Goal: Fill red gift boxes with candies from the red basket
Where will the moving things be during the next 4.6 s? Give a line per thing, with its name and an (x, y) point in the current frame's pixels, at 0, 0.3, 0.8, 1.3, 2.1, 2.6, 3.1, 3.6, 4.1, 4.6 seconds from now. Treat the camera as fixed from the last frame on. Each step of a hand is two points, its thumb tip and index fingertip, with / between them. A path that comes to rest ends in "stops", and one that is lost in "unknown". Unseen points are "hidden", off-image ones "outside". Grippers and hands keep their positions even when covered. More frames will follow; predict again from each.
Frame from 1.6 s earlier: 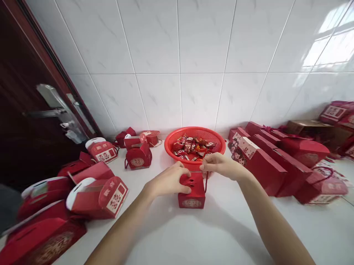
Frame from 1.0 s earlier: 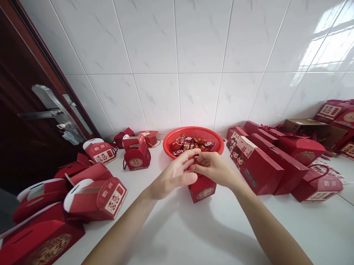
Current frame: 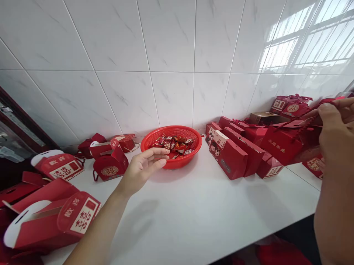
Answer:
small red gift box with gold emblem and cord handles: (281, 145) (280, 144) (274, 147) stops
small red gift box with rounded flaps and cord handles: (111, 166) (111, 166) (111, 166) (111, 166) (112, 167) (174, 185) (175, 185) (169, 192) stops
left hand: (168, 159)/(169, 153) (171, 161)/(172, 155) (172, 166)/(175, 162) (176, 172)/(179, 168) (113, 166)/(116, 164) (166, 191)/(176, 199) (181, 185)/(173, 206) (165, 174)/(156, 192) (168, 190)/(165, 179) (170, 203)/(167, 186)
right hand: (319, 98)/(321, 111) (296, 115)/(303, 116) (274, 129)/(278, 128) (270, 129)/(275, 129) (182, 172)/(182, 177) (171, 170)/(181, 179) (190, 180)/(185, 176) (187, 182)/(183, 175) (181, 181)/(182, 176) (173, 201)/(180, 182)

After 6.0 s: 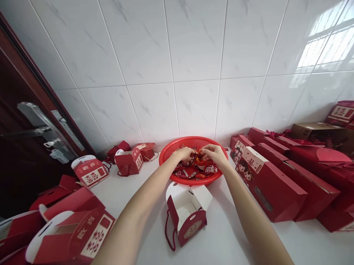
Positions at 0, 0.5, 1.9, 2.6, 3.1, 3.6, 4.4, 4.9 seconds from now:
left hand: (187, 161)/(194, 159) (194, 158)/(194, 158) (194, 159)/(192, 162) (198, 148)/(200, 144) (205, 162)/(207, 163) (205, 173)/(213, 168) (206, 175)/(212, 173) (198, 181)/(211, 180)
right hand: (202, 150)/(202, 151) (201, 153)/(201, 153) (207, 143)/(210, 146) (210, 140)/(211, 142) (216, 139)/(217, 143) unknown

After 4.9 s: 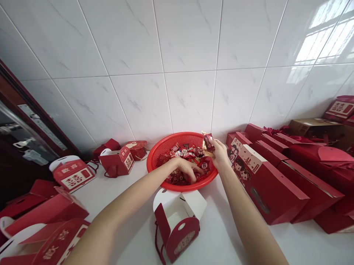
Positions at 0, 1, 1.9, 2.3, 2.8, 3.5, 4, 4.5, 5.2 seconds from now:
left hand: (192, 183)/(206, 180) (184, 148)/(188, 146) (186, 184)/(193, 184) (185, 154)/(195, 151) (188, 156)/(195, 156) (192, 165)/(193, 162) (178, 184)/(184, 184) (181, 169)/(186, 166) (180, 155)/(184, 145)

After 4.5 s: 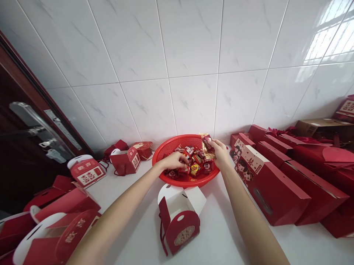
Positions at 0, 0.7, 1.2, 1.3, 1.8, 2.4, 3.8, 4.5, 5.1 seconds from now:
bunch of gold and red wrapped candies: (207, 146) (206, 146) (205, 146) (205, 146) (204, 146) (205, 147) (195, 159) (172, 182) (166, 204)
left hand: (185, 168)/(189, 165) (183, 155)/(187, 146) (182, 153)/(185, 147) (183, 152)/(185, 147) (178, 155)/(187, 154) (187, 165)/(188, 167) (168, 202)/(180, 205) (159, 213)/(163, 201) (159, 218)/(153, 209)
right hand: (207, 141)/(209, 142) (206, 141)/(207, 142) (204, 141)/(205, 142) (204, 142)/(205, 142) (203, 142)/(205, 143) (203, 142)/(204, 143) (193, 153)/(194, 152) (167, 184)/(170, 181) (169, 210)/(172, 210)

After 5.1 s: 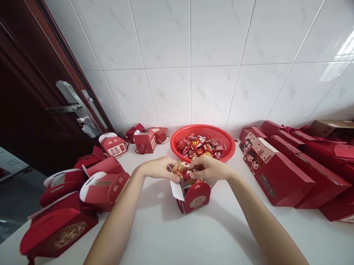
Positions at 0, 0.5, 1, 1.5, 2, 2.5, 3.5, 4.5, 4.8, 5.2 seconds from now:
small red gift box with rounded flaps and cord handles: (194, 193) (194, 193) (194, 194) (196, 196) (198, 197) (199, 197) (202, 196) stops
bunch of gold and red wrapped candies: (186, 173) (184, 176) (188, 175) (186, 180) (189, 185) (192, 189) (202, 192) hidden hidden hidden
left hand: (181, 182)/(175, 177) (181, 178)/(179, 179) (175, 178)/(180, 174) (170, 187)/(181, 177) (174, 189)/(184, 176) (176, 188)/(186, 179) (195, 181)/(197, 174) (197, 178)/(197, 165) (195, 173)/(198, 170) (194, 180)/(199, 177)
right hand: (190, 177)/(191, 178) (192, 184)/(192, 184) (191, 173)/(190, 169) (194, 179)/(189, 177) (198, 187)/(196, 185) (198, 185)/(195, 192) (209, 198)/(207, 179) (214, 195)/(210, 189) (212, 198)/(208, 193) (212, 198)/(207, 191)

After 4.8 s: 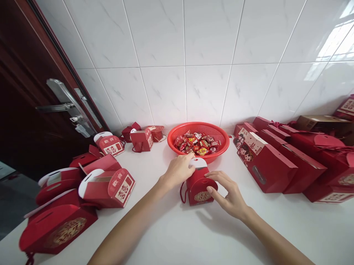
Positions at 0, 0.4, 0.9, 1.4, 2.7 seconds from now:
small red gift box with rounded flaps and cord handles: (200, 185) (200, 187) (200, 188) (201, 189) (205, 190)
left hand: (192, 166)/(194, 164) (191, 173)/(195, 170) (197, 173)/(196, 174) (200, 185)/(197, 180) (206, 187)/(201, 181)
right hand: (209, 186)/(205, 182) (208, 186)/(204, 181) (209, 184)/(205, 179) (209, 183)/(207, 176) (214, 170)/(220, 179)

